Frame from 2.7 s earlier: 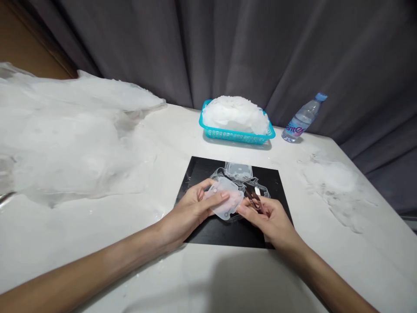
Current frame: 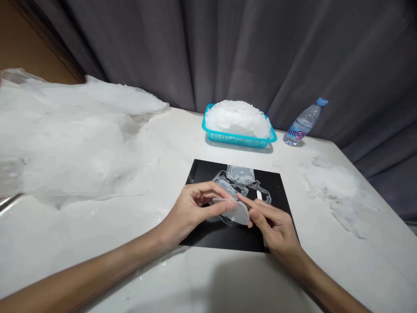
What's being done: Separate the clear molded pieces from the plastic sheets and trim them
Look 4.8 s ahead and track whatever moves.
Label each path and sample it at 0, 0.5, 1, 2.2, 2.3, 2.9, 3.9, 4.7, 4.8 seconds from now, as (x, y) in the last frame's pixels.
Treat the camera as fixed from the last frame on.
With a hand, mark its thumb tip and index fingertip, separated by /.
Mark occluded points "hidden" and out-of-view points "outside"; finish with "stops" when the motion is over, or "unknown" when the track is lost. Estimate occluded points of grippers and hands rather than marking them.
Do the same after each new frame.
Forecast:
clear molded piece: (235, 211) (236, 212) (235, 212) (237, 212) (237, 212) (236, 212) (235, 212) (227, 210) (228, 202)
pink thread snips: (242, 201) (244, 201) (243, 202) (245, 199) (245, 199) (243, 202) (246, 200) (278, 178) (279, 174)
left hand: (237, 203)/(232, 205) (237, 205)/(234, 206) (237, 206)/(235, 205) (235, 205)/(230, 205) (235, 205)/(230, 205) (235, 205)/(231, 205) (236, 205)/(232, 206) (234, 197)/(227, 200) (232, 189)/(226, 192)
right hand: (249, 209)/(235, 197) (249, 211)/(238, 193) (250, 212)/(239, 193) (252, 206)/(236, 200) (252, 206)/(236, 197) (249, 210)/(236, 194) (253, 206)/(237, 195) (273, 179)/(270, 167) (276, 175)/(273, 166)

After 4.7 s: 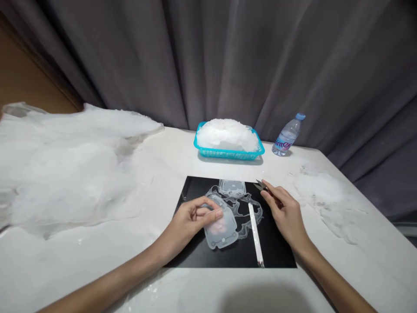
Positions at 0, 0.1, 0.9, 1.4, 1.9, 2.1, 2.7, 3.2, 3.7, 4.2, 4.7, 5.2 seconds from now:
clear molded piece: (220, 226) (220, 218) (226, 125) hidden hidden hidden hidden hidden hidden hidden hidden hidden
flat white stick tool: (255, 234) (255, 234) (255, 234) (255, 234) (255, 234) (249, 244) (262, 241) (270, 244) (269, 243) (257, 248) (253, 255) (250, 262)
left hand: (226, 213)/(221, 216) (224, 205)/(219, 208) (236, 119)/(236, 119) (210, 247)/(225, 219) (220, 258)/(228, 230) (220, 258)/(228, 233) (219, 256)/(230, 234) (224, 268)/(233, 233) (220, 254)/(229, 234) (218, 253)/(230, 233) (219, 254)/(224, 231) (221, 257)/(224, 232)
right hand: (264, 192)/(261, 180) (267, 187)/(265, 178) (264, 186)/(261, 181) (265, 191)/(265, 181) (260, 229)/(256, 196) (253, 238)/(255, 197) (265, 241)/(256, 228) (267, 229)/(255, 206) (253, 224)/(257, 221) (235, 230)/(229, 230) (231, 237)/(227, 237) (232, 235)/(225, 237)

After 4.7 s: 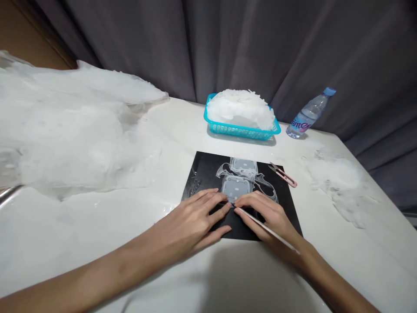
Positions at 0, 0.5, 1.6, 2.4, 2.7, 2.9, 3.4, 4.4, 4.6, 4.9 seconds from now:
clear molded piece: (236, 189) (236, 189) (236, 189) (255, 177) (232, 193) (233, 188) (233, 187) (230, 191) (238, 197) (239, 194)
flat white stick tool: (267, 230) (264, 236) (261, 237) (303, 205) (273, 244) (292, 251) (270, 229) (253, 224) (258, 223) (271, 216)
cut-out clear plastic sheet remnant: (248, 176) (248, 176) (248, 176) (247, 190) (250, 178) (250, 178) (251, 175) (250, 176) (253, 177) (253, 178)
left hand: (229, 227)/(232, 206) (230, 229)/(233, 207) (227, 199)/(218, 204) (228, 198)/(221, 206) (235, 185)/(235, 219) (238, 192)/(238, 199) (232, 187)/(242, 189) (239, 199)/(232, 202) (244, 206)/(238, 210) (242, 204)/(243, 200)
right hand: (241, 212)/(236, 211) (241, 210)/(234, 211) (238, 208)/(231, 195) (272, 176)/(263, 177) (242, 216)/(230, 201) (251, 214)/(236, 208) (246, 200)/(239, 195) (244, 203)/(244, 208) (251, 200)/(252, 207) (258, 198)/(257, 199)

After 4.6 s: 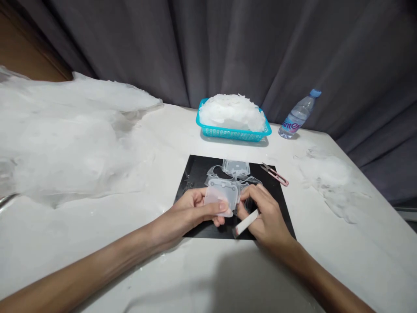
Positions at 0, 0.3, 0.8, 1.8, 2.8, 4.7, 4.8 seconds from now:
clear molded piece: (221, 197) (222, 195) (221, 198) (227, 217) (228, 223) (225, 193) (226, 193)
flat white stick tool: (246, 223) (259, 215) (262, 226) (244, 213) (251, 208) hidden hidden
cut-out clear plastic sheet remnant: (240, 178) (241, 179) (241, 184) (234, 190) (233, 186) hidden hidden
left hand: (232, 206)/(227, 211) (229, 205)/(232, 201) (229, 195)/(228, 202) (229, 230)/(238, 238) (223, 230)/(213, 243) (203, 168)/(226, 181) (203, 169)/(227, 180)
right hand: (242, 201)/(242, 207) (249, 198)/(247, 199) (239, 203)/(241, 211) (235, 203)/(238, 210) (245, 193)/(248, 204) unknown

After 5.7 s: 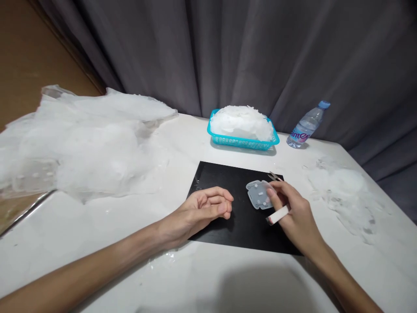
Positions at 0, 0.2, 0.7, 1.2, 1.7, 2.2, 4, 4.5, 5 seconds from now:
clear molded piece: (260, 194) (261, 195) (259, 196) (259, 178) (272, 108) hidden hidden hidden hidden
flat white stick tool: (278, 215) (279, 214) (277, 216) (279, 192) (278, 111) (285, 125) (287, 191) (271, 198) (261, 203)
left hand: (230, 207)/(231, 203) (227, 205)/(227, 207) (219, 191)/(205, 208) (210, 175)/(189, 199) (212, 206)/(197, 202) (196, 212)/(205, 202) unknown
right hand: (269, 192)/(265, 191) (270, 192)/(266, 192) (268, 193)/(264, 193) (270, 173)/(267, 175) (273, 105)/(277, 103) (277, 120)/(275, 121) (289, 179)/(287, 178) (254, 187)/(249, 186) (277, 193)/(261, 177)

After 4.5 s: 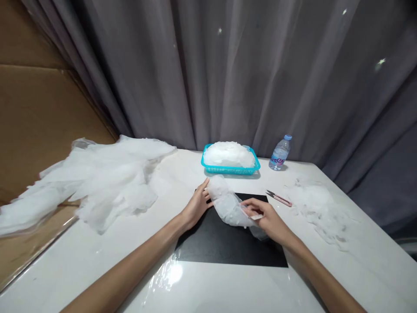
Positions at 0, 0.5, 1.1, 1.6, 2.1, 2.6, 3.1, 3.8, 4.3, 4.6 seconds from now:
flat white stick tool: (256, 217) (246, 221) (225, 272) (262, 239) (275, 204) (260, 205) (241, 207) (304, 216) (255, 218) (264, 210)
clear plastic sheet of molded pieces: (229, 206) (231, 201) (227, 226) (230, 221) (228, 221) (226, 222) (222, 237) (234, 240) (222, 249) (222, 253)
left hand: (214, 181)/(217, 185) (215, 188)/(206, 188) (226, 202)/(216, 215) (214, 184)/(221, 188) (216, 188)/(218, 194) (210, 183)/(222, 182) (221, 194)/(230, 189) (212, 216)/(226, 204) (215, 202)/(216, 196) (227, 205)/(225, 193)
right hand: (241, 208)/(239, 208) (257, 211)/(245, 199) (233, 240)/(223, 228) (253, 224)/(251, 225) (275, 202)/(280, 207) (238, 224)/(228, 220) (241, 210)/(237, 199) (268, 214)/(261, 222) (243, 219)/(247, 206) (257, 201)/(253, 209)

